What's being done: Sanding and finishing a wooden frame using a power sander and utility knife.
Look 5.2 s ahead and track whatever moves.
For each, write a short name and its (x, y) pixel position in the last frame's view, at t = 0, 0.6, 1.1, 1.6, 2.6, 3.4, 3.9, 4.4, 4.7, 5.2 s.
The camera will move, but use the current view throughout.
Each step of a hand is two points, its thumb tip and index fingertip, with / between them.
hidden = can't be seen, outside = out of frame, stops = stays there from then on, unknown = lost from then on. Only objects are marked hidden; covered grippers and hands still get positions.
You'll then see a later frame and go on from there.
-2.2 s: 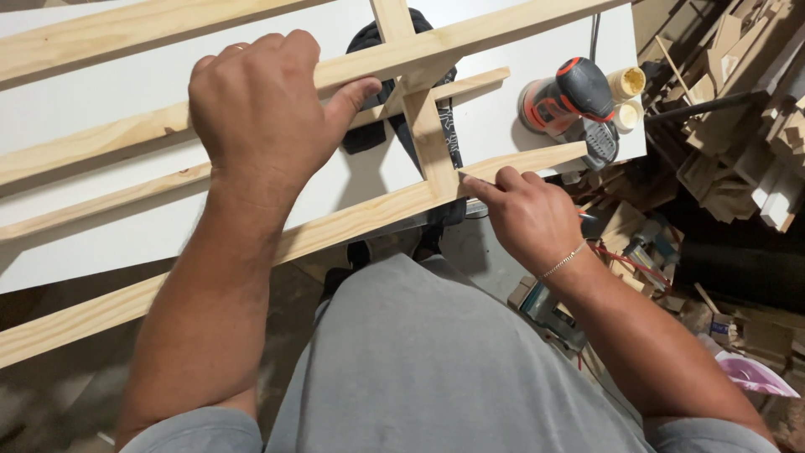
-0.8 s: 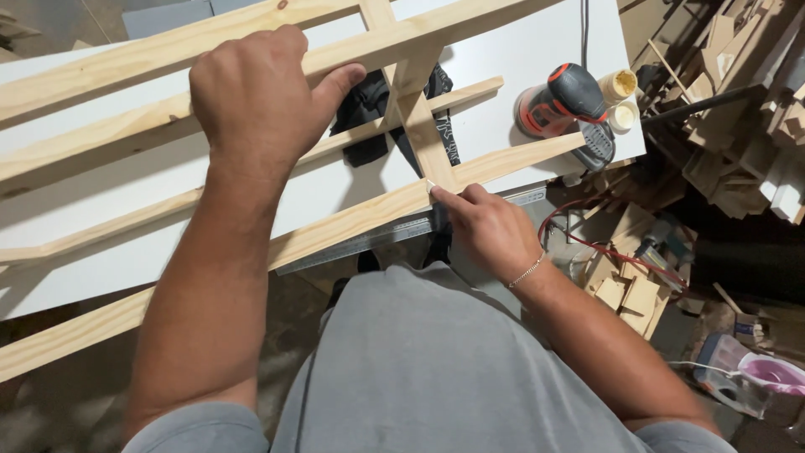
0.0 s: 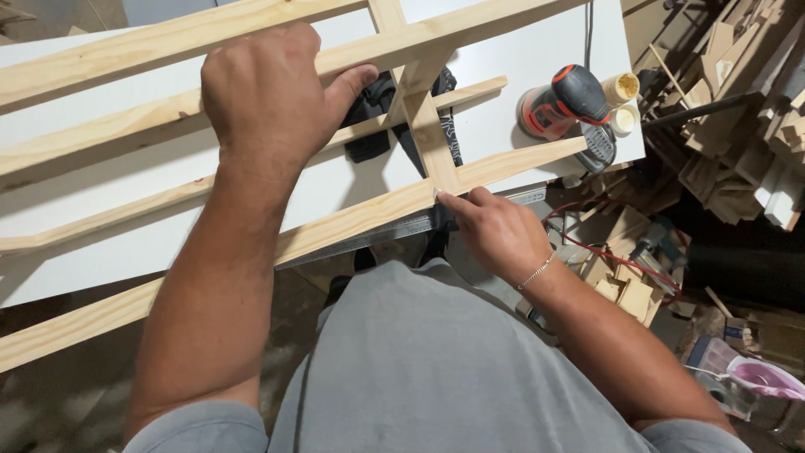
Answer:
light wooden frame: (176, 151) (170, 154) (171, 151) (175, 147) (220, 150) (280, 143) (262, 164) (258, 172) (265, 162) (274, 148)
red and black utility knife: (473, 214) (470, 193) (466, 206) (467, 214) (616, 255) (663, 42) (636, 44) (614, 46) (646, 76) (622, 61)
left hand: (374, 70)/(303, 70) (376, 72)/(305, 66) (374, 68)/(304, 65) (373, 67)/(303, 64) (367, 56)/(286, 76) (364, 113)/(304, 120) (373, 148)/(308, 139) (360, 149)/(303, 136) (362, 141)/(307, 130) (372, 125)/(318, 109)
right hand: (464, 219)/(442, 196) (466, 198)/(452, 182) (460, 213)/(444, 196) (462, 219)/(445, 203) (614, 223)/(616, 213) (663, 34)/(650, 52) (630, 19)/(632, 54) (608, 46)/(606, 47) (626, 41)/(621, 47) (635, 49)/(656, 54)

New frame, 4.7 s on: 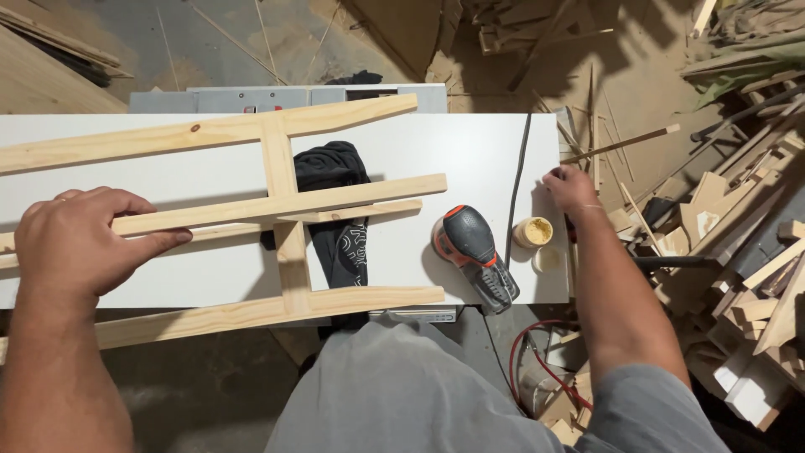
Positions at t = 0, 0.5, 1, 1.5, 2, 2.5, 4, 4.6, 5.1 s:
light wooden frame: (63, 245) (65, 237) (61, 250) (43, 256) outside outside outside outside outside
red and black utility knife: (566, 214) (553, 193) (541, 176) stops
orange and black power sander: (472, 249) (472, 249) (472, 249) (472, 249) (495, 242) (411, 334) (330, 296) (294, 305) (292, 301)
left hand: (187, 237)/(146, 218) (192, 226)/(152, 204) (193, 217)/(147, 198) (197, 210)/(149, 193) (180, 196)/(151, 176) (171, 198)/(140, 188) (183, 202)/(155, 187) stops
right hand: (546, 177)/(546, 181) (556, 186)/(576, 195) (535, 156)/(548, 143) (437, 234)/(451, 185) (477, 240)/(507, 213) (346, 333)/(397, 286) (275, 319)/(294, 255) (231, 326)/(238, 267) (233, 325)/(234, 269)

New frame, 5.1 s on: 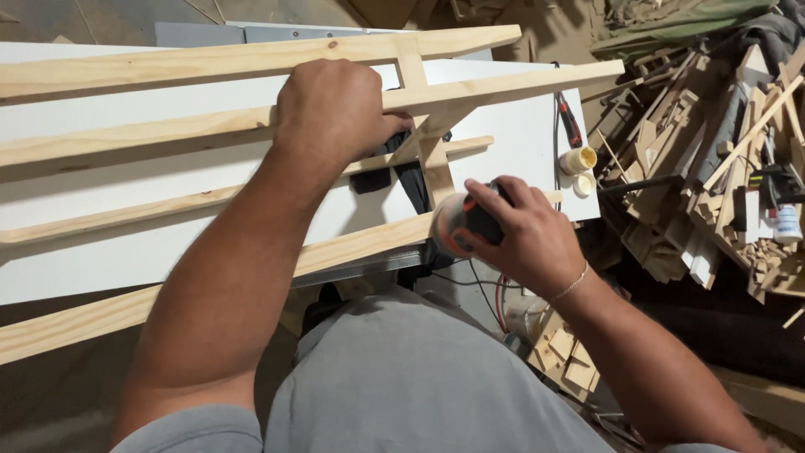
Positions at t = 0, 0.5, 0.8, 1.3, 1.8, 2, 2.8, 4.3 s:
light wooden frame: (189, 170) (187, 166) (184, 164) (182, 162) (176, 160) (180, 159) (183, 152) (182, 148)
orange and black power sander: (475, 221) (485, 221) (488, 218) (457, 224) (471, 217) (470, 229) (462, 218) (490, 212)
right hand: (464, 238)/(468, 183) (473, 236)/(477, 184) (476, 231)/(481, 178) (447, 240)/(449, 194) (459, 232)/(466, 179) (458, 246)/(461, 197) (452, 234)/(456, 185) (483, 227)/(489, 176)

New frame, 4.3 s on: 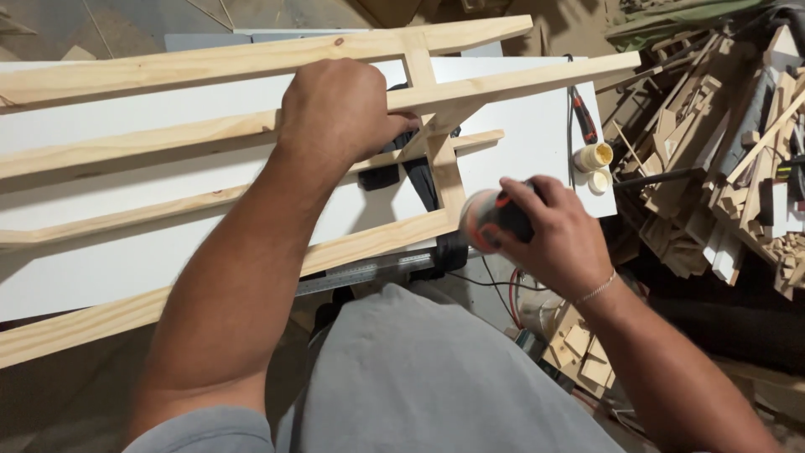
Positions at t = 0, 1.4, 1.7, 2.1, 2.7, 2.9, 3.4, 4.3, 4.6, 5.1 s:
light wooden frame: (195, 167) (197, 166) (202, 163) (201, 160) (166, 169) (163, 169) (163, 166) (171, 159) (171, 159) (182, 155)
orange and black power sander: (503, 219) (500, 209) (517, 216) (477, 210) (592, 157) (622, 66) (559, 55) (562, 49) (522, 48) (512, 53)
left hand: (423, 124)/(362, 120) (421, 125)/(362, 118) (420, 124)/(360, 123) (418, 123)/(362, 117) (407, 120)/(362, 102) (403, 118)/(361, 101) (401, 121)/(356, 103) (409, 108)/(356, 111) (410, 108)/(353, 104) (413, 109)/(352, 105)
right hand: (496, 235)/(502, 182) (491, 223)/(500, 173) (506, 228)/(524, 176) (465, 225)/(473, 173) (584, 181)/(642, 67) (614, 78)/outside (547, 67)/outside (553, 51)/outside (514, 51)/outside (503, 65)/outside

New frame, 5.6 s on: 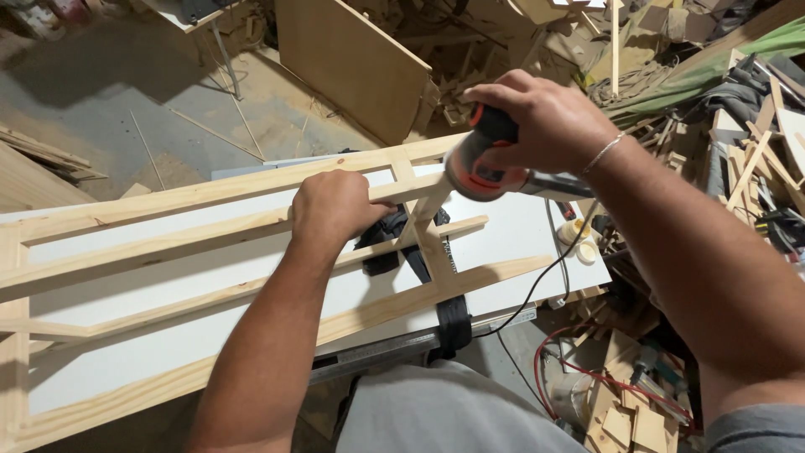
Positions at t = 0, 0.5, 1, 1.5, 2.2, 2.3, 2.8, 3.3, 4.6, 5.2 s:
light wooden frame: (224, 258) (226, 259) (228, 257) (226, 263) (227, 263) (231, 259) (233, 252) (232, 278) (343, 226) (325, 240)
orange and black power sander: (491, 160) (447, 170) (532, 147) (444, 180) (500, 170) (458, 176) (535, 164) (640, 275) (593, 296) (575, 278)
left hand: (396, 209)/(356, 211) (398, 209)/(353, 209) (394, 211)/(358, 210) (404, 224)/(363, 222) (375, 217)/(358, 214) (371, 216)/(354, 209) (370, 210)/(355, 201) (394, 248)/(365, 243) (453, 171)/(425, 194) (377, 192)/(342, 202)
right hand: (485, 164)/(466, 95) (443, 180)/(417, 106) (521, 147)/(520, 77) (439, 186)/(410, 109) (486, 190)/(495, 112) (449, 195)/(455, 128) (523, 177)/(562, 118) (643, 279)/(684, 250) (593, 299)/(596, 263) (573, 284)/(576, 250)

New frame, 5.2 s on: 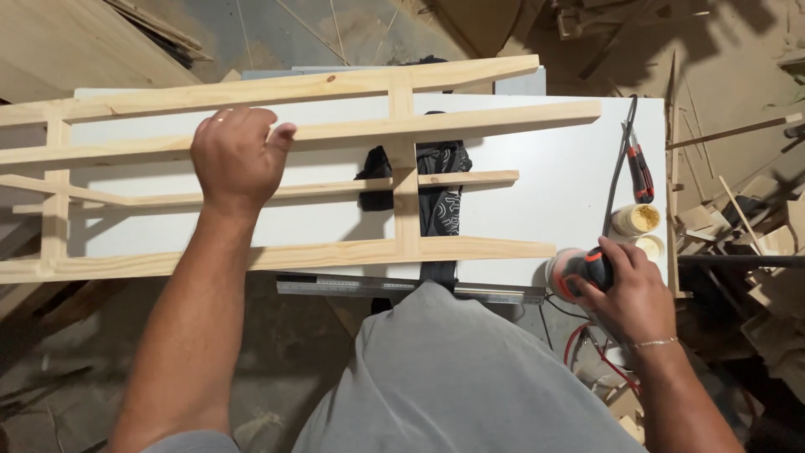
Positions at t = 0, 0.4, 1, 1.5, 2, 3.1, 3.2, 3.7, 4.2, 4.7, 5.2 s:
light wooden frame: (226, 170) (210, 166) (212, 148) (204, 156) (185, 185) (190, 213) (191, 204) (216, 173) (217, 162) (188, 167) (190, 202)
orange and black power sander: (582, 276) (558, 267) (560, 253) (542, 255) (538, 257) (538, 254) (540, 253) (543, 251) (542, 277) stops
left hand: (290, 126)/(273, 128) (283, 107)/(261, 110) (292, 90)/(265, 89) (286, 76)/(274, 89) (297, 161)/(270, 158) (315, 232)/(278, 202) (310, 215)/(276, 186) (306, 258)/(296, 224) (258, 233)/(256, 237) (213, 223)/(218, 221) (241, 211)/(201, 204)
right hand: (574, 282)/(601, 241) (563, 271)/(585, 227) (561, 258)/(585, 219) (557, 259)/(582, 218) (564, 265)/(582, 219) (553, 261)/(573, 219) (553, 261)/(573, 217) (551, 266)/(573, 214) (492, 249)/(485, 206) (518, 215)/(525, 199) (513, 195)/(537, 178)

